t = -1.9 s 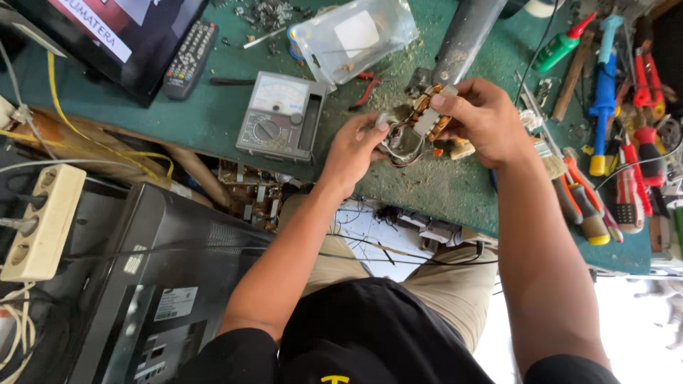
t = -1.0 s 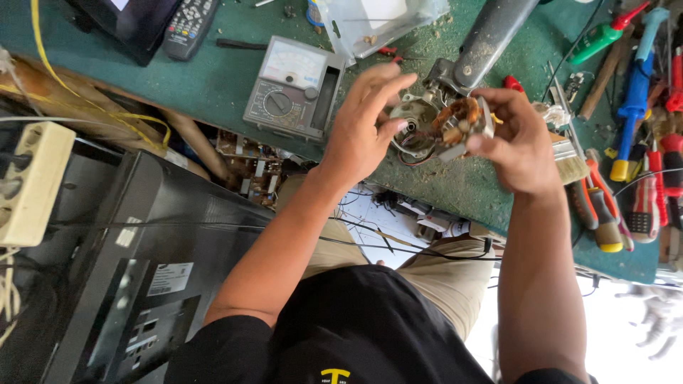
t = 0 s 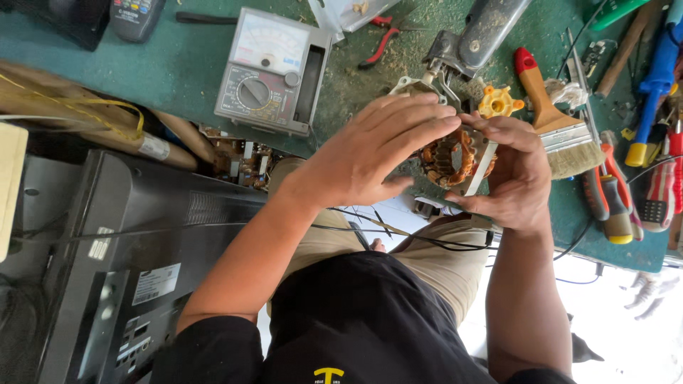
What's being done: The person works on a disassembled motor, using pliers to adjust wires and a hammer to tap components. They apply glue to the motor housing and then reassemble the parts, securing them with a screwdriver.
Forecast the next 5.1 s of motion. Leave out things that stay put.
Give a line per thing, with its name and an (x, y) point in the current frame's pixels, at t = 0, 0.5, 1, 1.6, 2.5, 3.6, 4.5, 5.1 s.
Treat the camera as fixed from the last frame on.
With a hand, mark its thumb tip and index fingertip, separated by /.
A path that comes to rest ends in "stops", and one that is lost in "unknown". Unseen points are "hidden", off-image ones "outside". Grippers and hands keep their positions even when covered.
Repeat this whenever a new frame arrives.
copper-wound motor stator: (459, 158) (457, 161) (454, 159) (454, 156) (430, 100) (421, 70) (445, 85) (459, 95)
grey metal motor housing on fan neck: (416, 94) (418, 107) (419, 108) (418, 108) (429, 136) stops
left hand: (413, 177)/(451, 120) (420, 160)/(419, 138) (426, 157)/(417, 138) (425, 144)/(418, 134) (434, 148)/(451, 46) (418, 113)/(411, 19) (442, 127)/(433, 54) (455, 131)/(448, 61)
right hand: (450, 201)/(492, 136) (449, 206)/(494, 143) (450, 198)/(492, 139) (451, 197)/(490, 135) (423, 87)/(468, 22) (406, 162)/(406, 156) (418, 171)/(436, 174) (420, 177)/(434, 181)

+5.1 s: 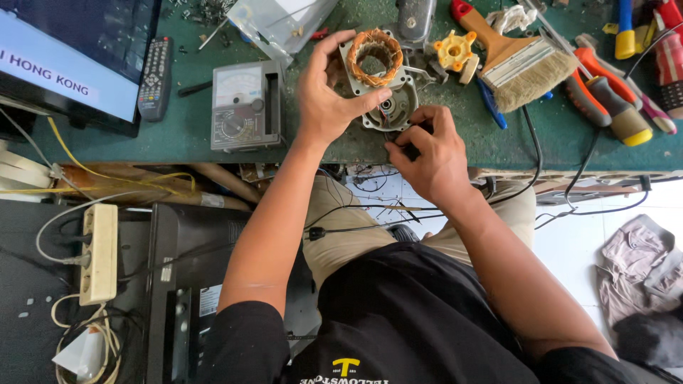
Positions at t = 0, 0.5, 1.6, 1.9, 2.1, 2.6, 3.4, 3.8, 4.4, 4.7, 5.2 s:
copper-wound motor stator: (375, 60) (380, 65) (399, 80) (400, 85) (394, 79) (396, 75) (395, 81) (386, 75) (395, 80) (394, 82) (413, 116)
grey metal motor housing on fan neck: (390, 106) (390, 106) (390, 106) (390, 106) (390, 106) (390, 106) (390, 106) (390, 106) (390, 106) (397, 120) (420, 151)
left hand: (386, 91)/(352, 38) (390, 97)/(361, 44) (419, 121)/(383, 52) (341, 86)/(336, 52) (360, 98)/(355, 67) (376, 116)/(363, 60) (401, 121)/(399, 42) (392, 109)/(375, 44) (400, 112)/(383, 48) (401, 112)/(379, 51) (420, 150)/(397, 91)
right hand: (390, 145)/(404, 144) (390, 143)/(404, 139) (389, 108)/(395, 40) (399, 107)/(385, 39) (393, 100)/(386, 38) (375, 90)/(400, 43) (368, 84)/(430, 34) (387, 158)/(410, 145) (396, 149)/(412, 150) (396, 149)/(409, 143) (417, 177)/(430, 180)

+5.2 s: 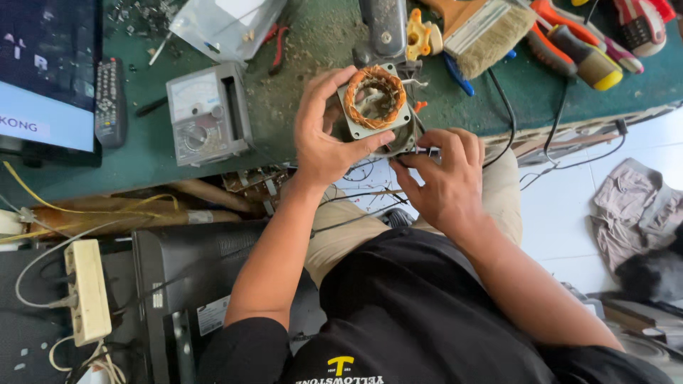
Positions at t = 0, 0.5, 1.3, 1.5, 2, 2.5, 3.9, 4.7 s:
copper-wound motor stator: (375, 99) (380, 112) (391, 128) (390, 131) (397, 140) (391, 141) (378, 142) (379, 141)
grey metal motor housing on fan neck: (391, 134) (393, 144) (394, 149) (394, 149) (392, 146) (363, 144) (369, 152) (366, 151)
left hand: (388, 132)/(353, 75) (392, 142)/(358, 87) (398, 160)/(370, 102) (397, 163)/(369, 104) (404, 171)/(378, 115) (401, 170)/(370, 112) (365, 176)/(365, 160) (367, 177)/(366, 158)
right hand: (391, 161)/(406, 162) (387, 164)/(404, 163) (392, 171)/(407, 171) (386, 175)/(404, 167) (395, 173)/(411, 178) (408, 189)/(424, 110) (390, 170)/(363, 115) (393, 168)/(360, 114)

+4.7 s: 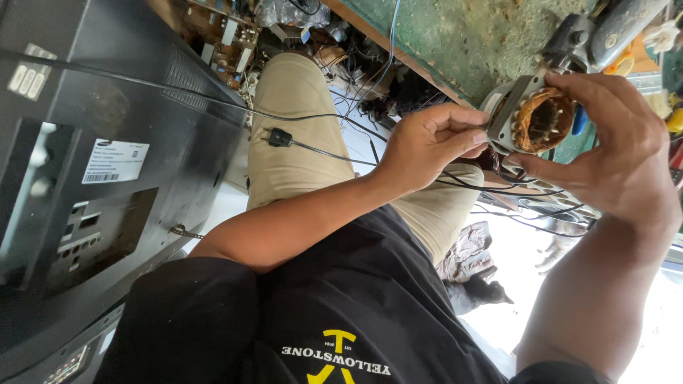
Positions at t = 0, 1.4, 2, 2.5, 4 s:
copper-wound motor stator: (539, 119) (561, 130) (559, 129) (562, 127) (632, 128)
grey metal motor housing on fan neck: (499, 113) (549, 128) (536, 126) (546, 122) (581, 117)
left hand: (478, 141)/(485, 119) (505, 176)/(571, 92) (503, 165)/(573, 90) (479, 164)/(548, 54) (559, 159)/(632, 71)
right hand: (510, 153)/(556, 76) (557, 175)/(561, 179) (540, 170)/(543, 167) (539, 179)/(630, 105) (551, 170)/(632, 84)

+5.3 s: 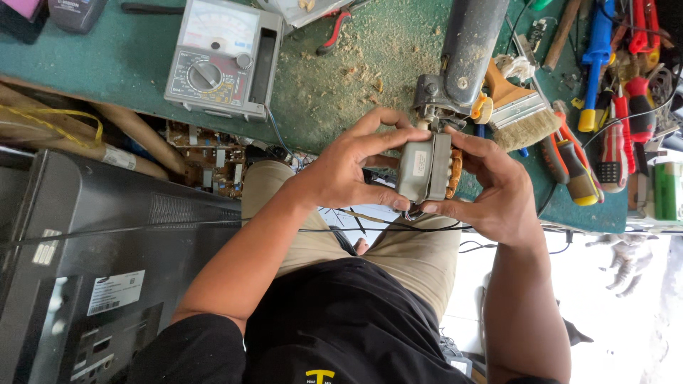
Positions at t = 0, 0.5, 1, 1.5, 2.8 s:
copper-wound motor stator: (444, 169) (443, 173) (441, 173) (425, 174) (401, 162)
grey metal motor housing on fan neck: (416, 169) (416, 173) (414, 173) (399, 171) (367, 159)
left hand: (404, 205)/(423, 136) (405, 210)/(422, 141) (405, 209)/(421, 140) (397, 211)/(409, 133) (361, 170)/(384, 125)
right hand: (429, 213)/(451, 137) (426, 217)/(450, 145) (428, 216)/(450, 144) (411, 210)/(435, 142) (425, 173)/(428, 166)

